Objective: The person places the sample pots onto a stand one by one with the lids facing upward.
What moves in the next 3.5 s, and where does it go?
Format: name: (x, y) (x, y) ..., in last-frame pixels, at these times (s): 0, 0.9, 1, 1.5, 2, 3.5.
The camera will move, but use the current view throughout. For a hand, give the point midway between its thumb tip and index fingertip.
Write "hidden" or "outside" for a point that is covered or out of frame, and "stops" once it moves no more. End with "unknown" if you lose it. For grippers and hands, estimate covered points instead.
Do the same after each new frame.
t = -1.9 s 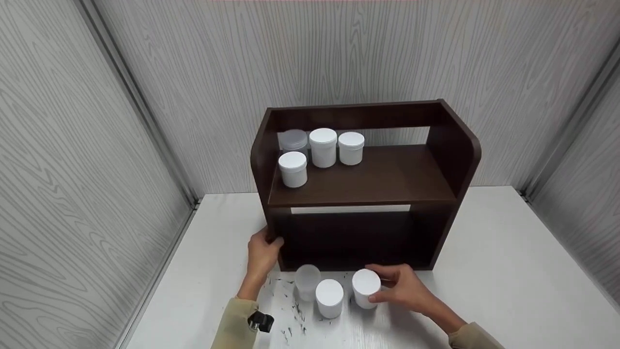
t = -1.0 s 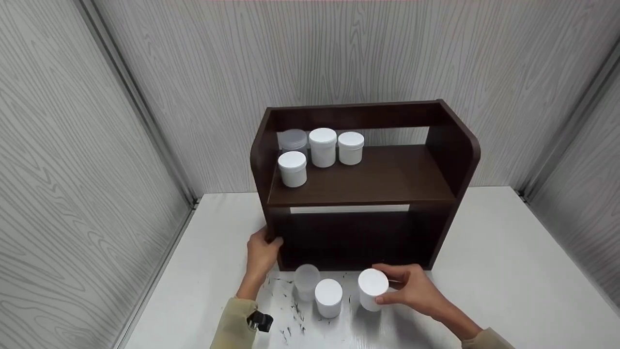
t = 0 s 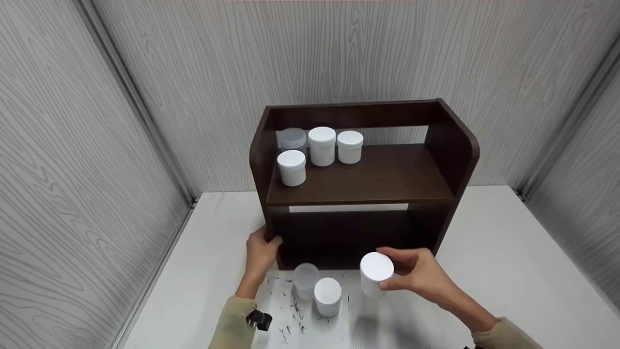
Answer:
white sample pot: (376, 274) (375, 236) (377, 228) (381, 194) (383, 164) (385, 141)
right hand: (373, 263) (374, 223) (376, 215) (381, 180) (380, 149) (382, 125)

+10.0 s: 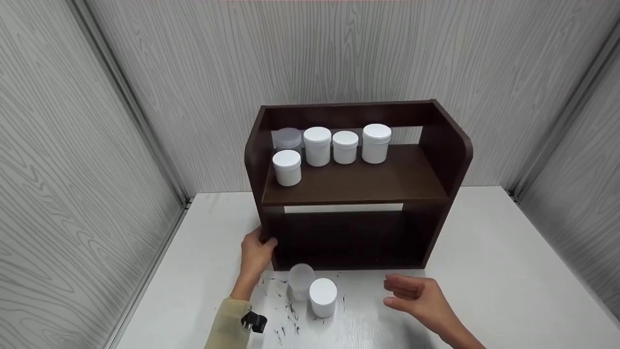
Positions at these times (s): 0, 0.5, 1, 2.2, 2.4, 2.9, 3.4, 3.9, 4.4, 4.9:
right hand: (381, 284) (356, 281) (345, 280) (332, 283) (330, 284) stops

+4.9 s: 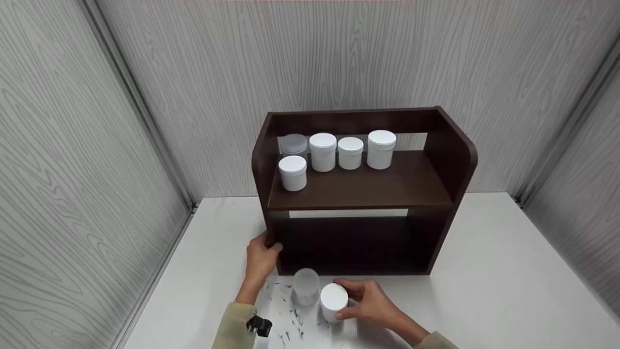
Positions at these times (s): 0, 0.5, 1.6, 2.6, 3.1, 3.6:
white sample pot: (333, 302) (335, 303) (351, 283) (356, 212) (342, 183) (334, 175)
right hand: (332, 291) (331, 292) (349, 270) (355, 198) (341, 169) (332, 159)

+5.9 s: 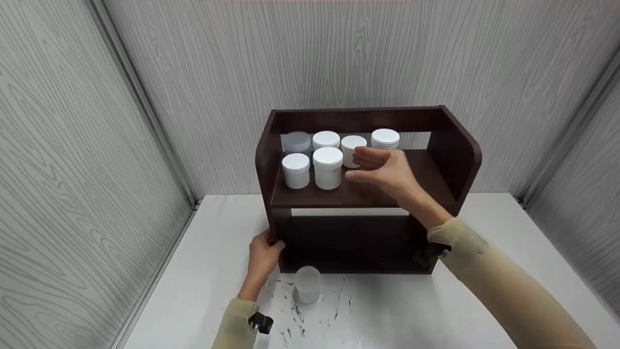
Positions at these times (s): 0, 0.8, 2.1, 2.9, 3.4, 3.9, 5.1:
translucent sample pot: (308, 284) (308, 284) (308, 284) (308, 284) (307, 284) (308, 285) (327, 292)
right hand: (347, 157) (384, 230) (343, 273) (315, 271) (307, 272) (307, 272) (325, 281)

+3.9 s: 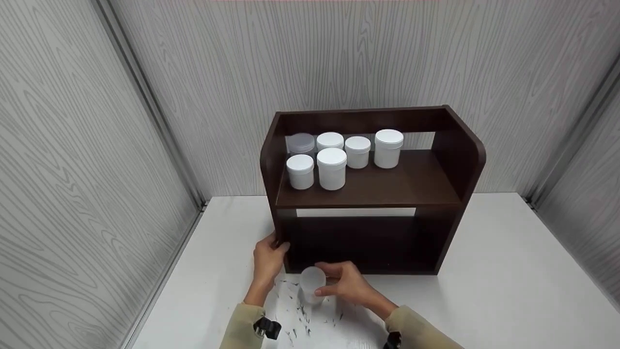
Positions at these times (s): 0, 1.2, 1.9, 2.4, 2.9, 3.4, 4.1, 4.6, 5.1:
translucent sample pot: (313, 285) (333, 293) (340, 295) (340, 297) (343, 302) (354, 295) (368, 268) (374, 237) (375, 203)
right hand: (312, 272) (330, 281) (337, 285) (338, 286) (342, 289) (352, 282) (366, 255) (373, 224) (376, 190)

